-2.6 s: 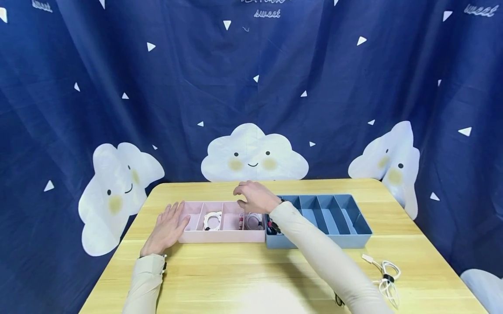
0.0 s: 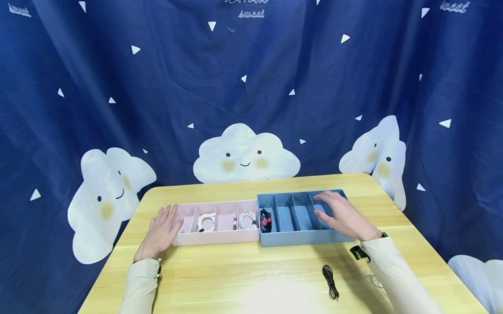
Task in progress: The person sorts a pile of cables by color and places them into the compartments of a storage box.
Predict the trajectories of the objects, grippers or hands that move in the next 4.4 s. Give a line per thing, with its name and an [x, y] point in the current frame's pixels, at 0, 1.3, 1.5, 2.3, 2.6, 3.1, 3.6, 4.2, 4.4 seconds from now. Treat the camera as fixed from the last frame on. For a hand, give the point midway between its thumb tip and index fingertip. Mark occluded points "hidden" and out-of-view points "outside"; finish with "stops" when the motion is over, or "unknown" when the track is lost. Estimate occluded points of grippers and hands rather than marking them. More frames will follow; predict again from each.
right hand: [314, 206] [331, 259] [329, 265] [328, 283] stops

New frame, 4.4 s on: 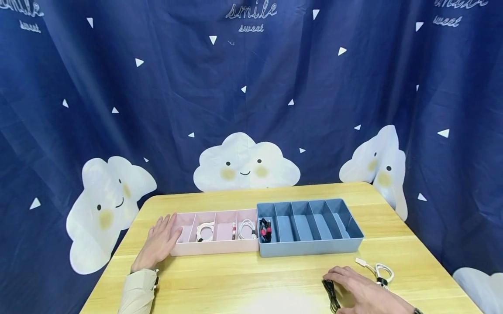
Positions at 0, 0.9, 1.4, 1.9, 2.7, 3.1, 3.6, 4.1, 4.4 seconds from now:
black coiled cable: [332, 297] [333, 293] [333, 292] [334, 288] [333, 278] [331, 274] [328, 266] [325, 259] [324, 256]
right hand: [327, 297] [330, 296] [331, 294] [331, 291] [329, 280] [328, 275] [327, 267] [323, 261] [322, 258]

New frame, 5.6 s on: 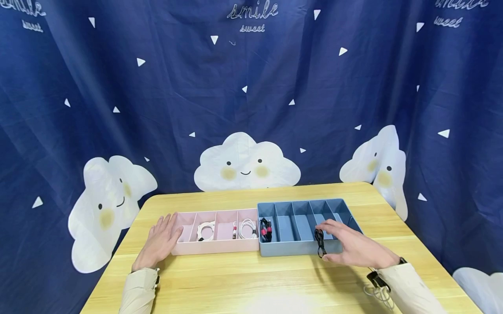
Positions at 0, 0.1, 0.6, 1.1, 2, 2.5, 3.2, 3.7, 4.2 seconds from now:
black coiled cable: [320, 242] [320, 242] [317, 236] [314, 230] [307, 223] [303, 221] [298, 218] [295, 218] [293, 218]
right hand: [318, 244] [318, 244] [316, 237] [312, 232] [305, 224] [302, 221] [295, 220] [293, 220] [291, 220]

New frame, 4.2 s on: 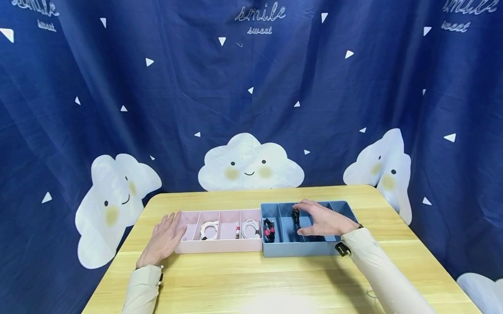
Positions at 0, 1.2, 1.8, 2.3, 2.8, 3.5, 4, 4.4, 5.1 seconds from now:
black coiled cable: [296, 219] [295, 220] [293, 220] [289, 234] stops
right hand: [294, 221] [293, 221] [291, 222] [291, 223] [292, 223] [305, 225] [325, 227] [343, 232] [363, 249]

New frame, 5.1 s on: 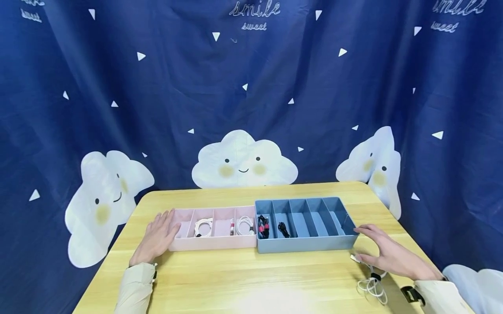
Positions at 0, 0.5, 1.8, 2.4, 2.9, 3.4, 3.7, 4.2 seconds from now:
right hand: [354, 244] [364, 257] [370, 274] [371, 271] [370, 269] [369, 268] [369, 269] [368, 272]

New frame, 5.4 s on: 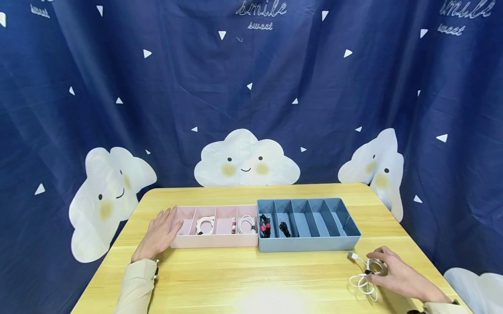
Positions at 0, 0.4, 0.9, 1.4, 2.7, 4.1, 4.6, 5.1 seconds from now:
white cable with black strap: [368, 272] [367, 272] [368, 272] [366, 272] [348, 261] [331, 249] [321, 240] [305, 229]
right hand: [366, 270] [366, 270] [366, 271] [364, 270] [344, 257] [327, 246] [317, 236] [301, 225]

